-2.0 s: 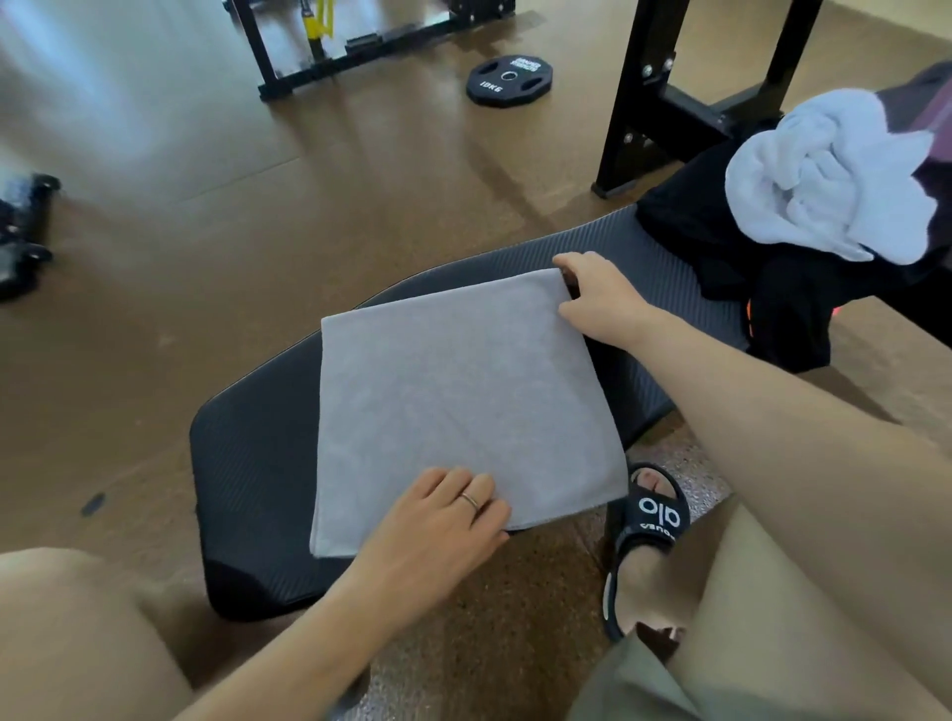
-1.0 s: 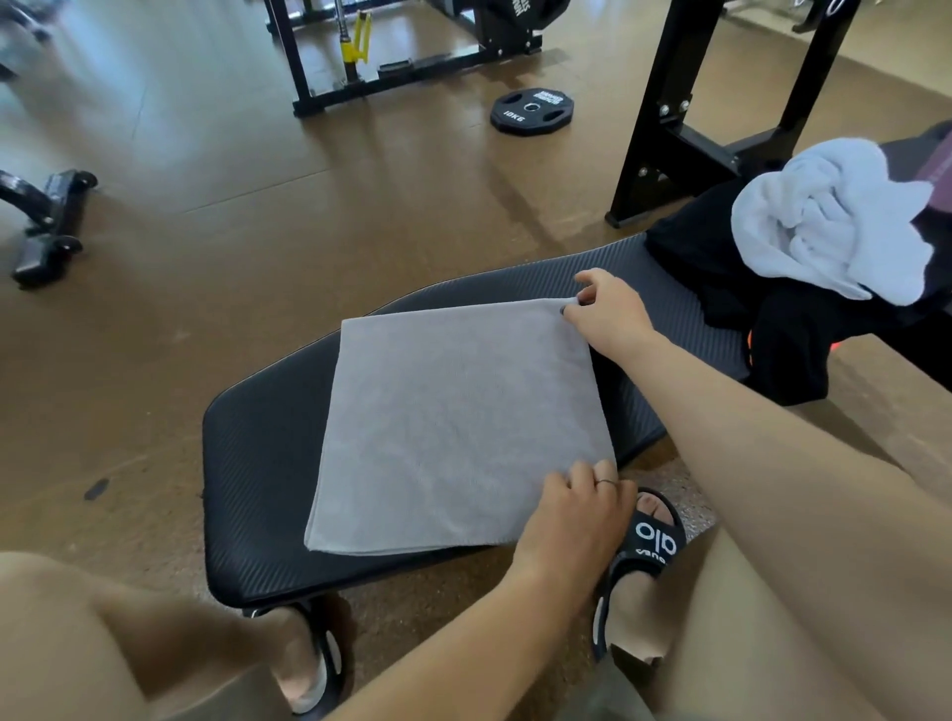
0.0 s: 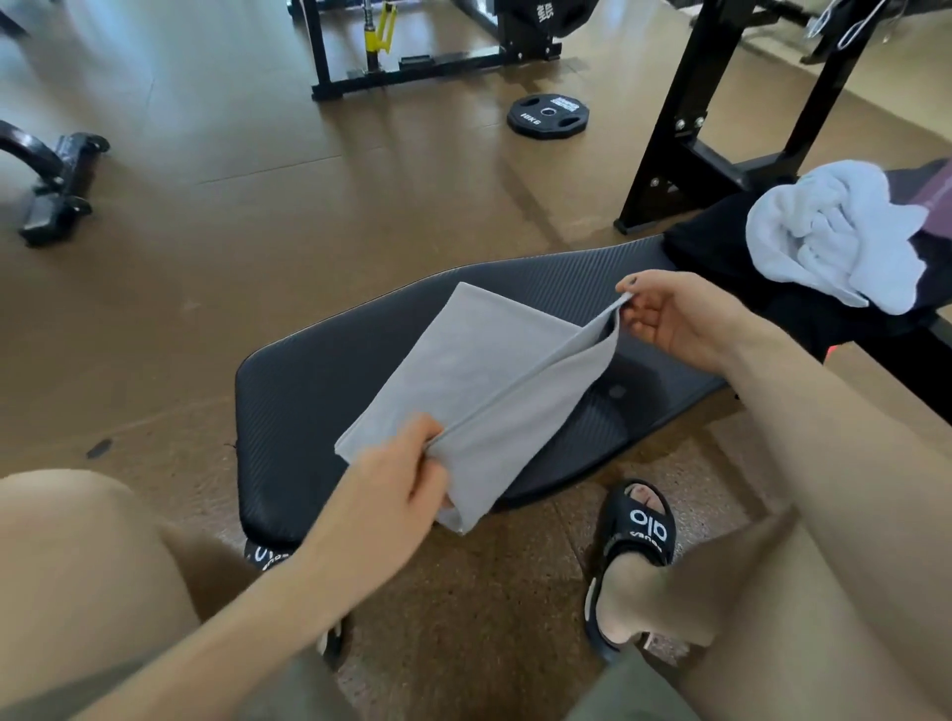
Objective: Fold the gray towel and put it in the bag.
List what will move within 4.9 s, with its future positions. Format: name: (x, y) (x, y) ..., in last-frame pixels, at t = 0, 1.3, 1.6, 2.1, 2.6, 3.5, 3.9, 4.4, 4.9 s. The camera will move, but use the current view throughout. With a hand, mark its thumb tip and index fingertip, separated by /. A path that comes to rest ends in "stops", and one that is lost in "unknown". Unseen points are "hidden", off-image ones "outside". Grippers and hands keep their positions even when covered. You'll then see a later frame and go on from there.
gray towel: (483, 398) (442, 401) (441, 400) (437, 402) (433, 405) (435, 403) (430, 417) (424, 414) (427, 405)
left hand: (433, 454)/(446, 465) (332, 433)/(325, 468) (329, 431)/(316, 461) (316, 432)/(296, 460) (336, 425)/(333, 423) (344, 443)/(328, 443) (346, 474)/(356, 480) (317, 544)/(366, 506) (367, 454)/(348, 485)
right hand: (625, 292)/(617, 289) (469, 275)/(487, 294) (473, 291)/(471, 294) (468, 281)/(479, 294) (468, 283)/(479, 279) (454, 535)/(434, 450) (453, 513)/(432, 508) (470, 468)/(461, 471) (476, 441)/(481, 449)

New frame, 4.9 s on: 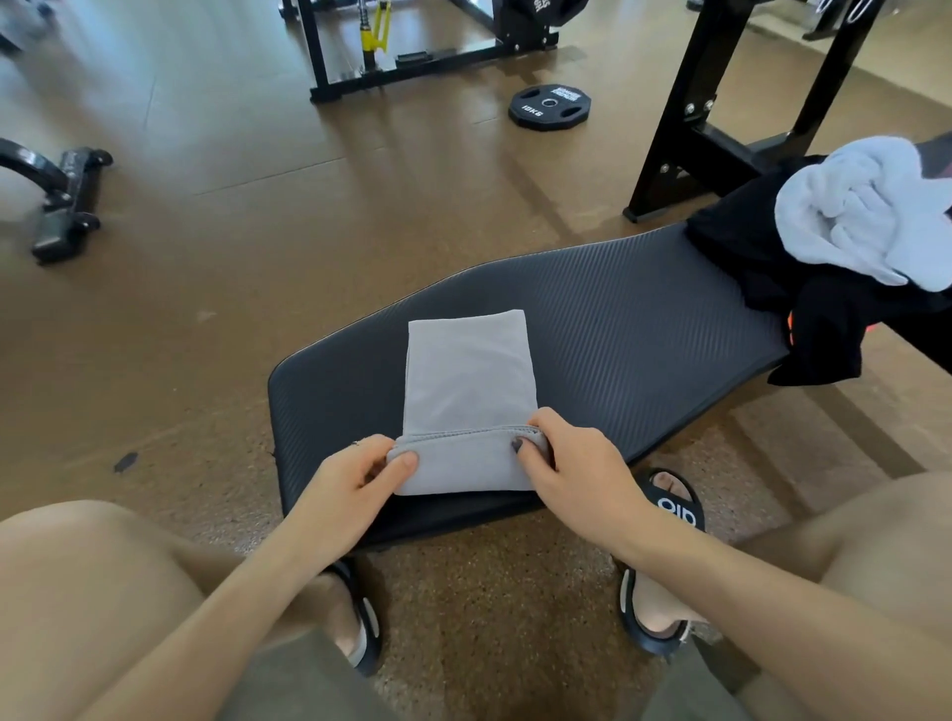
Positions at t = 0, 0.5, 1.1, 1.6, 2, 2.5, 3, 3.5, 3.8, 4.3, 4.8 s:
gray towel: (469, 404) (467, 408) (466, 405) (465, 394) (464, 394) (463, 393) (461, 387) (472, 398) (468, 415) (479, 428) (841, 392)
left hand: (411, 456)/(394, 488) (416, 450)/(383, 479) (427, 446)/(434, 448) (420, 462)/(430, 433) (417, 423)/(417, 412) (422, 409)/(403, 398) (427, 428)/(440, 411) (429, 433)/(428, 416) (418, 413)/(426, 402) (454, 420)/(448, 413) (780, 452)/(875, 403)
right hand: (520, 438)/(526, 447) (520, 438)/(524, 419) (501, 496)/(497, 463) (525, 452)/(511, 425) (525, 386)/(520, 355) (524, 382)/(525, 354) (524, 408)/(515, 390) (516, 408)/(505, 384) (510, 376)/(502, 364) (511, 373)/(524, 350) (867, 381)/(836, 350)

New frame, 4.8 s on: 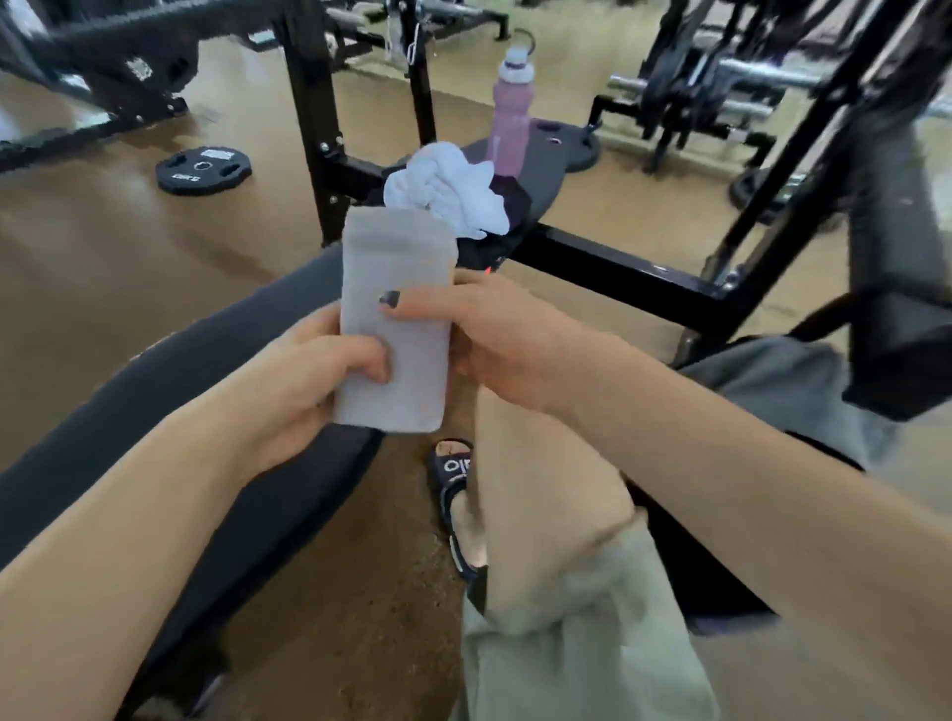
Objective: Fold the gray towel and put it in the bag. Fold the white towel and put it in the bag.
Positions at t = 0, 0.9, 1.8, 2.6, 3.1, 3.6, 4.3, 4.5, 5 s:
gray towel: (396, 323) (675, 515) hidden hidden hidden hidden hidden hidden hidden
white towel: (446, 189) (446, 189) (446, 189) (442, 193) (382, 270) (247, 446) (227, 449) (217, 464) (198, 501)
left hand: (384, 381)/(424, 320) (640, 537)/(641, 531) (474, 299)/(480, 301) (365, 327)/(357, 302) (271, 372)/(280, 346) (46, 453)/(81, 440) (151, 467)/(155, 473) (123, 461)/(120, 481) (113, 472)/(101, 505)
right hand: (390, 309)/(385, 297) (705, 540)/(681, 481) (534, 307)/(525, 291) (454, 231)/(452, 233) (230, 334)/(222, 343) (266, 473)/(254, 428) (200, 449)/(195, 439) (235, 473)/(213, 435) (241, 404)/(245, 380)

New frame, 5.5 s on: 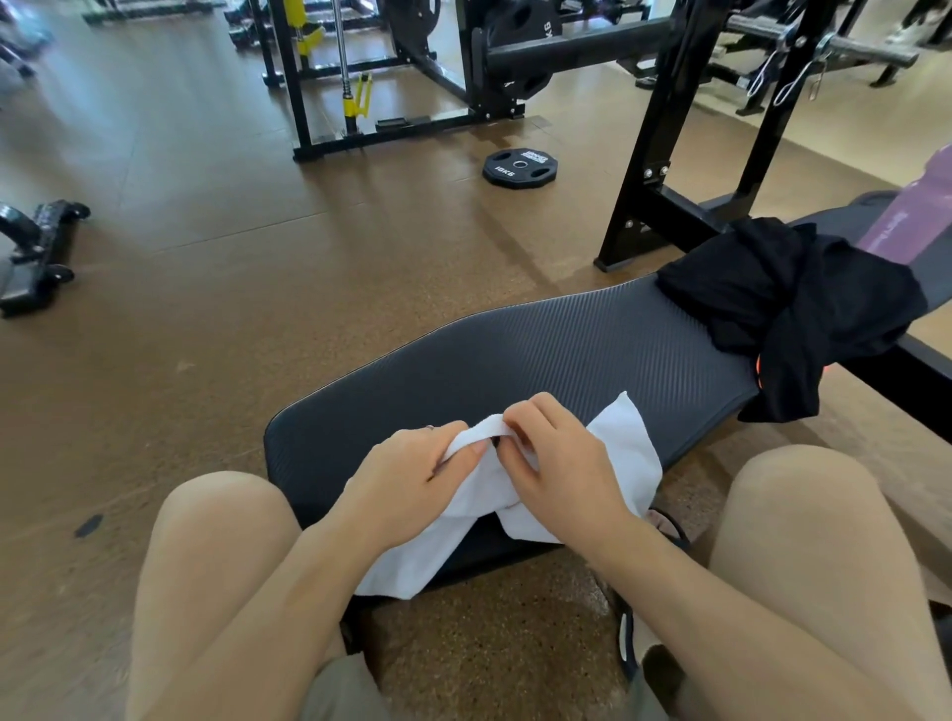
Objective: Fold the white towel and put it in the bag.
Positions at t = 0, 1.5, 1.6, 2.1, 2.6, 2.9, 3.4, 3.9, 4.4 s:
white towel: (483, 483) (549, 478) (546, 465) (523, 421) (537, 385) (556, 436) (570, 461) (594, 434) (601, 416)
left hand: (474, 441)/(453, 473) (516, 371)/(503, 406) (502, 387)/(494, 427) (507, 397)/(478, 393) (449, 398)/(400, 442) (470, 440)/(472, 430) (577, 338)/(551, 306) (559, 394)/(560, 379) (566, 365)/(536, 381)
right hand: (501, 432)/(506, 435) (543, 262)/(542, 292) (557, 243)/(555, 274) (667, 174)/(655, 186) (718, 148)/(703, 161) (648, 221)/(641, 241) (603, 194)/(607, 228) (633, 213)/(641, 233) (631, 195)/(636, 219)

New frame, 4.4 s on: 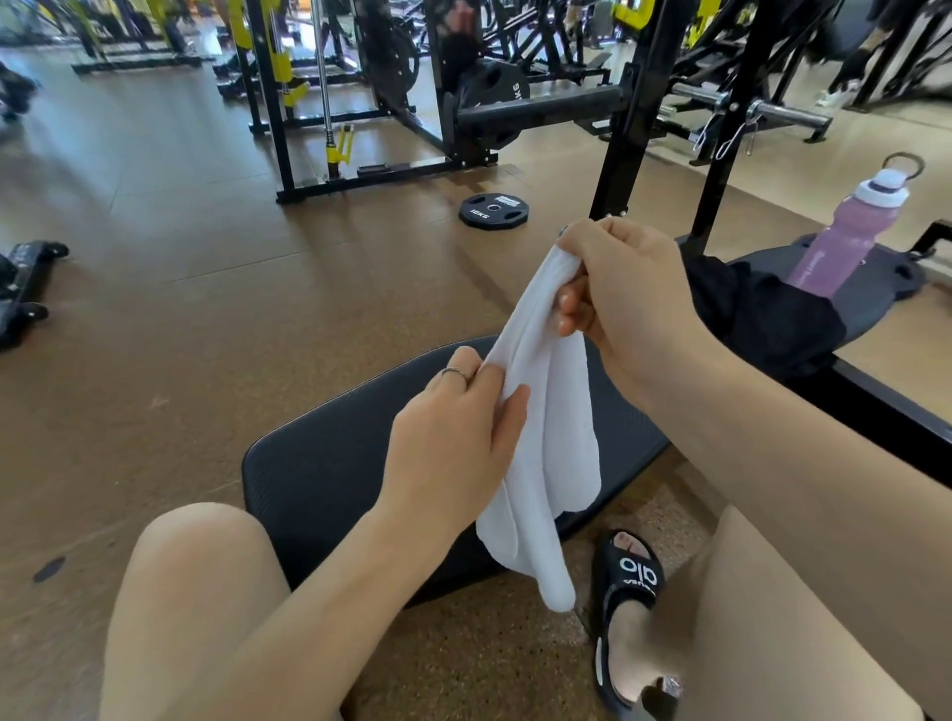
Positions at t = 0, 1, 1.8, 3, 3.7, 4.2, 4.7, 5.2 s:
white towel: (543, 424) (534, 416) (442, 560) (482, 546) (514, 536) (540, 451) (525, 383) (517, 353)
left hand: (516, 383)/(493, 399) (416, 453)/(420, 441) (470, 434)/(454, 456) (469, 405)/(475, 405) (468, 452)/(472, 441) (478, 487)/(471, 491) (394, 349)/(370, 373) (371, 312)/(356, 327)
right hand: (562, 241)/(565, 260) (635, 220)/(641, 245) (464, 446)/(461, 449) (494, 419)/(488, 421) (508, 388)/(506, 395) (592, 279)/(589, 285) (659, 250)/(660, 255) (659, 245)/(658, 252)

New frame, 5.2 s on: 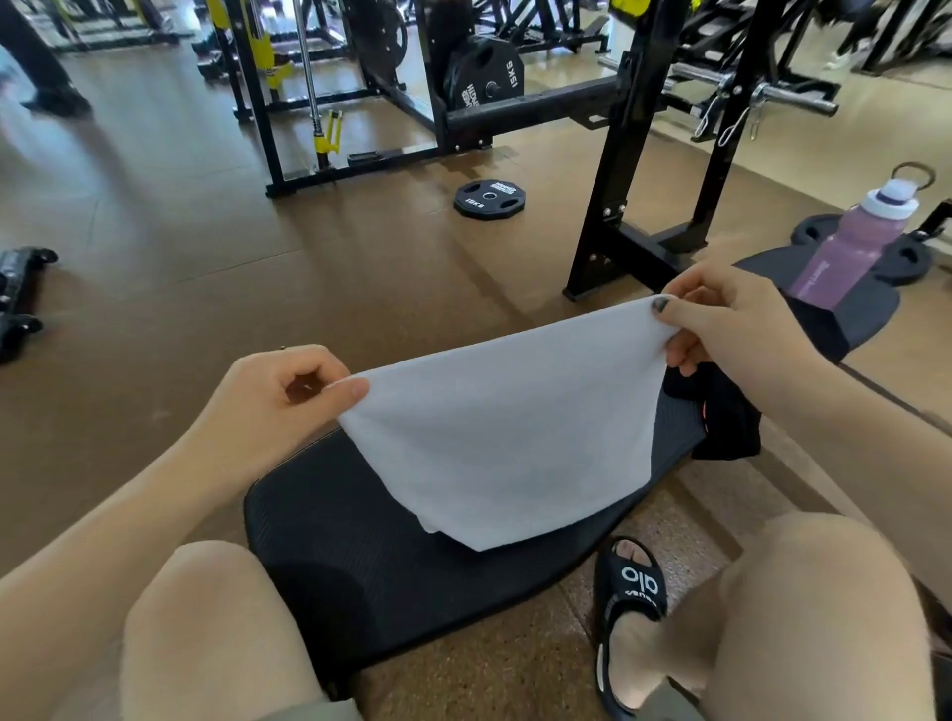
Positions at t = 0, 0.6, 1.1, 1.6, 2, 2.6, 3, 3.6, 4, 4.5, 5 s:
white towel: (513, 421) (511, 388) (509, 363) (489, 429) (481, 378) (492, 356) (485, 362) (469, 366) (479, 491) (478, 499) (479, 507)
left hand: (363, 384)/(348, 402) (369, 332)/(376, 338) (388, 267)/(405, 268) (527, 317)/(488, 311) (490, 291)/(474, 302) (413, 290)/(423, 284) (408, 263)/(424, 264) (415, 427)/(413, 420) (452, 605)/(457, 588) (415, 404)/(397, 381) (415, 405)/(415, 393)
right hand: (658, 300)/(657, 308) (656, 306)/(659, 318) (629, 255)/(632, 263) (515, 286)/(503, 295) (533, 331)/(499, 302) (551, 303)/(575, 308) (555, 293)/(567, 295) (555, 404)/(555, 400) (568, 619)/(564, 605) (474, 457)/(472, 406) (465, 460)/(464, 413)

